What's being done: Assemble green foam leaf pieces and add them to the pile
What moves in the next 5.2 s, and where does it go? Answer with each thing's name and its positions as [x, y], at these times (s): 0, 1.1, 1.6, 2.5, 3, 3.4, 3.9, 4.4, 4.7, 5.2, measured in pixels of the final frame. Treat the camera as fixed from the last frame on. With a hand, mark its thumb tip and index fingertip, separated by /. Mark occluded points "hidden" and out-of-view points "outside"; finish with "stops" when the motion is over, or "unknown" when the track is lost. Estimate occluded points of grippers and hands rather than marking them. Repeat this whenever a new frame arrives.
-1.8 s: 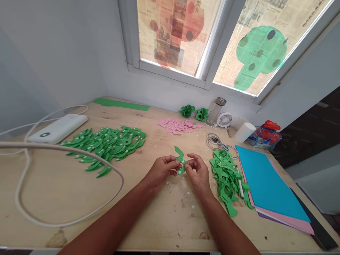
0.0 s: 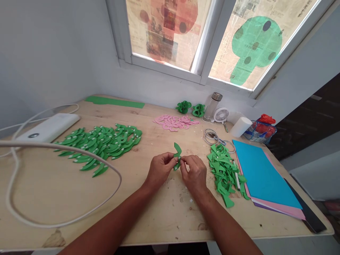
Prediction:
green foam leaf piece: [178, 156] [181, 157] [179, 157] [176, 154] [182, 151] stops
left hand: [180, 159]/[179, 164] [182, 161]/[184, 164] [181, 161]/[181, 164] [178, 156]/[177, 158] [179, 157]/[180, 157] [181, 159]/[183, 159] stops
right hand: [183, 161]/[180, 163] [184, 163]/[182, 165] [185, 162]/[183, 164] [185, 161]/[182, 161] [185, 158]/[184, 162] [188, 156]/[186, 159] [184, 157]/[184, 161] stops

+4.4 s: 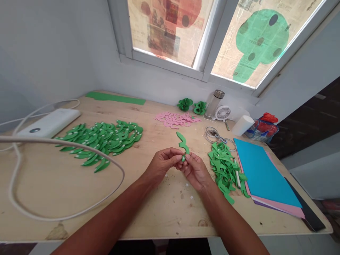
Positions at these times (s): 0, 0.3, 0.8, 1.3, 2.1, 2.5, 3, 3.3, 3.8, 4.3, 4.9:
left hand: [183, 157]/[185, 156] [184, 158]/[185, 156] [184, 159]/[184, 158] [183, 158]/[183, 156] [183, 159]/[183, 156] [184, 158]/[182, 154] [181, 158]/[180, 161] [179, 155]/[178, 158] [181, 157]/[180, 160] [180, 158]/[181, 161] [180, 159]/[181, 162]

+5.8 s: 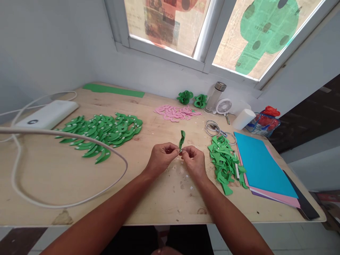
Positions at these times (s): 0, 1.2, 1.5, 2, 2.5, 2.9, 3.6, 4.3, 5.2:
green foam leaf piece: [182, 141] [180, 140] [185, 137] [187, 138] [188, 138] [188, 139] [190, 139] [192, 139] [195, 140]
left hand: [180, 151]/[181, 154] [180, 150]/[178, 153] [180, 148]/[182, 152] [183, 151]/[183, 149] [184, 154]/[188, 146] [185, 155]/[187, 147] [184, 154]/[186, 147] [182, 149]/[181, 145] [177, 145]/[178, 143]
right hand: [183, 152]/[180, 154] [189, 145]/[185, 152] [186, 147]/[185, 151] [186, 147]/[184, 147] [189, 147]/[188, 148] [189, 148]/[188, 147] [188, 148]/[188, 146] [185, 149]/[186, 147] [188, 148]/[188, 146]

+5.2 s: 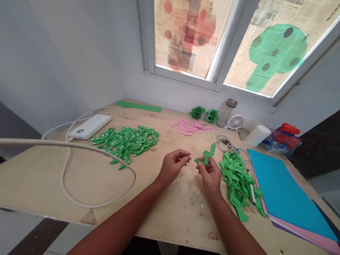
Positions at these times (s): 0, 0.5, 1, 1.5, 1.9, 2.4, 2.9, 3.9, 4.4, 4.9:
green foam leaf piece: [206, 154] [205, 153] [205, 153] [199, 155] [197, 155] [197, 154] [197, 155] [195, 156] [194, 156] [191, 157]
green foam leaf piece with white tape dots: hidden hidden [145, 139] [174, 153] [181, 156] [181, 154] [184, 157] [188, 159] [188, 156] [190, 160]
left hand: [189, 158]/[190, 156] [152, 148]/[153, 145] [148, 141]/[149, 143] [177, 150]/[172, 151] [185, 154]/[180, 155] [184, 154]/[183, 148] [187, 158]/[185, 153] [187, 157]/[186, 152] [186, 156]/[185, 158] [188, 157]/[185, 161]
right hand: [199, 162]/[199, 160] [198, 161]/[198, 159] [199, 161]/[198, 159] [193, 165]/[193, 162] [192, 165]/[192, 163] [192, 164]/[192, 162] [191, 165]/[192, 162] [189, 165]/[189, 164] [188, 166]/[189, 166] [186, 170]/[187, 169]

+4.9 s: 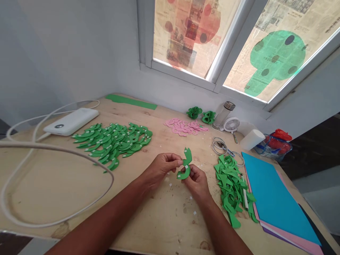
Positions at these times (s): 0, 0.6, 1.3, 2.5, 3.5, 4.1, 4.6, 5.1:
left hand: [184, 163]/[181, 167] [184, 163]/[182, 167] [185, 162]/[181, 167] [184, 162]/[180, 166] [184, 163]/[181, 159] [183, 160]/[179, 158] [183, 160]/[179, 159] [188, 169]/[187, 171]
right hand: [181, 176]/[182, 174] [181, 176]/[181, 175] [181, 176]/[181, 177] [181, 177]/[181, 176] [181, 177]/[181, 177] [183, 173]/[180, 174] [186, 172]/[181, 168] [185, 172]/[187, 181]

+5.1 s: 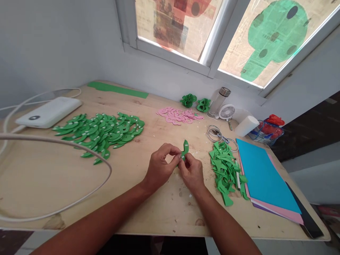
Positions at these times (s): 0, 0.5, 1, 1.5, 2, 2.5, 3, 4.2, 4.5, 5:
green foam leaf piece: [184, 152] [184, 153] [183, 153] [183, 154] [179, 153] [180, 152] [189, 147] [188, 147] [187, 148] [178, 153]
green foam leaf piece with white tape dots: [183, 154] [184, 155] [183, 154] [182, 155] [179, 155] [179, 154] [189, 149] [188, 148] [187, 149] [177, 155]
left hand: [181, 156]/[181, 158] [180, 156]/[181, 156] [180, 155]/[181, 151] [182, 154]/[182, 152] [179, 152]/[178, 152] [179, 151]/[177, 150] [184, 160]/[183, 154] [182, 156]/[182, 158] [181, 155]/[180, 160] [179, 149]/[181, 149]
right hand: [179, 159]/[181, 168] [180, 159]/[181, 167] [180, 159]/[181, 167] [180, 159]/[181, 167] [181, 158]/[177, 164] [182, 158]/[178, 163] [190, 152]/[187, 160] [190, 153]/[184, 157] [189, 154]/[184, 158] [180, 160]/[178, 168]

